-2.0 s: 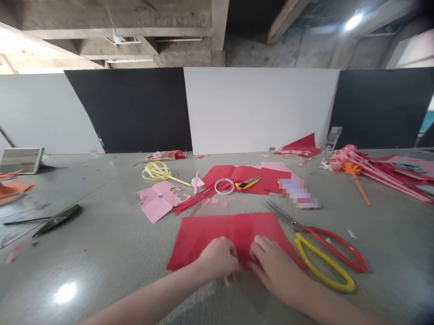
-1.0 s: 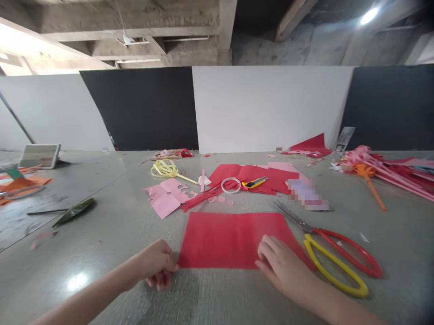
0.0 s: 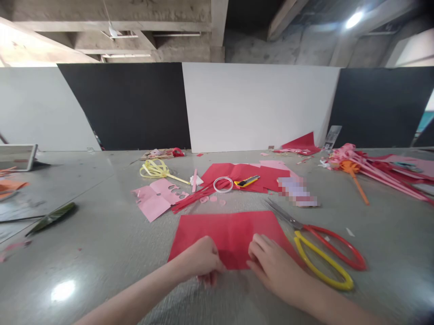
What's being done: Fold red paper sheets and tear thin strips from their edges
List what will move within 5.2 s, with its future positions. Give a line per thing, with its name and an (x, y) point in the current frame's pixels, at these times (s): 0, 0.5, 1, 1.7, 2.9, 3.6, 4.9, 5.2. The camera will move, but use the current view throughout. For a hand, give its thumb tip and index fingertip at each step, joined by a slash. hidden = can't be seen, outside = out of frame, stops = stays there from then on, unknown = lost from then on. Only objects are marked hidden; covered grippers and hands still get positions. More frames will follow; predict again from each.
folded red paper sheet: (234, 237) (235, 239) (233, 239) (224, 237) (223, 238) (223, 239) (219, 254) (221, 248)
left hand: (223, 270)/(217, 276) (177, 272)/(167, 282) (191, 265)/(201, 253) (247, 320)/(250, 267) (239, 317)/(248, 267) (241, 314)/(250, 268) (219, 290)/(231, 302) (223, 281)/(236, 294)
right hand: (253, 259)/(255, 263) (253, 258)/(254, 264) (252, 261)/(254, 263) (260, 260)/(261, 258) (283, 261)/(284, 259) (295, 263)/(290, 259) (264, 253)/(257, 232) (264, 248)/(259, 230)

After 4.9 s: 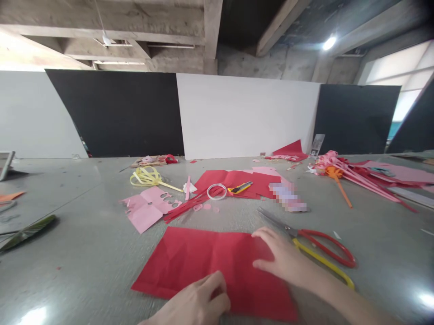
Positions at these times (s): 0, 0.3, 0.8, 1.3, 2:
folded red paper sheet: (214, 265) (215, 258) (199, 266) (235, 257) (223, 226)
left hand: (214, 304)/(227, 315) (218, 293)/(231, 307) (217, 285)/(229, 289) (218, 275)/(221, 255) (211, 253)/(214, 244)
right hand: (258, 261)/(251, 239) (258, 256)/(253, 237) (262, 278)/(245, 276) (282, 238)/(270, 233) (252, 248)/(265, 267)

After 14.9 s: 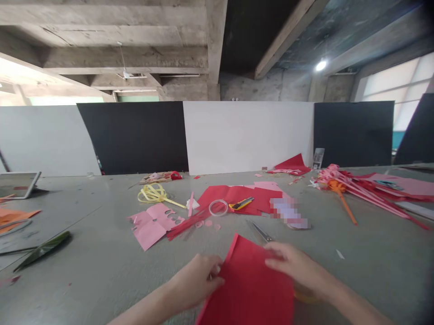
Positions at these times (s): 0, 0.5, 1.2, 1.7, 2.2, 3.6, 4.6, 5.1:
folded red paper sheet: (251, 289) (241, 268) (241, 267) (251, 279) (248, 276) (244, 275) stops
scissors with red and yellow handles: (273, 243) (276, 246) (272, 226) stops
left hand: (220, 280)/(220, 280) (218, 253)/(217, 260) (217, 252)/(216, 260) (219, 277)/(227, 255) (221, 277)/(226, 254) (215, 266)/(224, 254) (220, 269)/(224, 255) (215, 268)/(225, 254)
right hand: (267, 257)/(261, 251) (291, 258)/(285, 251) (266, 224)/(268, 223) (257, 245)/(253, 243) (259, 241)/(255, 242) (264, 254)/(260, 257) (263, 248)/(258, 249) (263, 249)/(258, 251)

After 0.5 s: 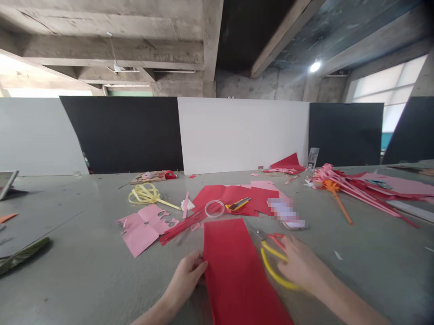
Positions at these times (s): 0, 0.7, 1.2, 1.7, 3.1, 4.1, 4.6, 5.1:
folded red paper sheet: (239, 275) (239, 275) (249, 287) (245, 283) (242, 282) (243, 282) (242, 281) (240, 268)
scissors with red and yellow handles: (274, 249) (270, 229) stops
left hand: (214, 260)/(213, 267) (214, 259)/(212, 267) (215, 286)/(223, 261) (217, 286)/(222, 260) (211, 273)/(221, 260) (216, 277)/(220, 261) (211, 276)/(221, 260) (204, 248)/(208, 245)
right hand: (289, 261)/(283, 254) (264, 226)/(266, 225) (255, 249)/(251, 246) (257, 244)/(253, 245) (261, 258)/(258, 261) (261, 251)/(256, 253) (261, 252)/(256, 255) (260, 238)/(260, 241)

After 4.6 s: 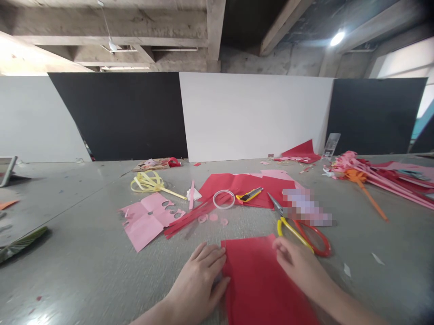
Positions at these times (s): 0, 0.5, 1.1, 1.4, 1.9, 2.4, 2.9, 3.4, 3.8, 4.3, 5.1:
folded red paper sheet: (261, 285) (258, 269) (241, 290) (250, 308) (254, 318) (258, 309) (263, 303) (272, 300) (272, 311) (274, 299) (278, 288)
left hand: (224, 278)/(235, 259) (215, 245)/(219, 241) (232, 258)/(224, 270) (255, 285)/(249, 289) (266, 272)/(265, 284) (241, 273)/(236, 277) (196, 284)/(189, 286) outside (230, 296)/(227, 270) (238, 270)/(243, 272) (236, 280)/(235, 281)
right hand: (282, 251)/(275, 253) (283, 236)/(282, 238) (284, 250)/(281, 225) (282, 261)/(281, 267) (281, 264)/(279, 279) (286, 254)/(292, 269) (295, 237)/(299, 249) (295, 236)/(300, 247) (281, 258)/(286, 275) (292, 269)/(274, 235) (285, 246)/(276, 236)

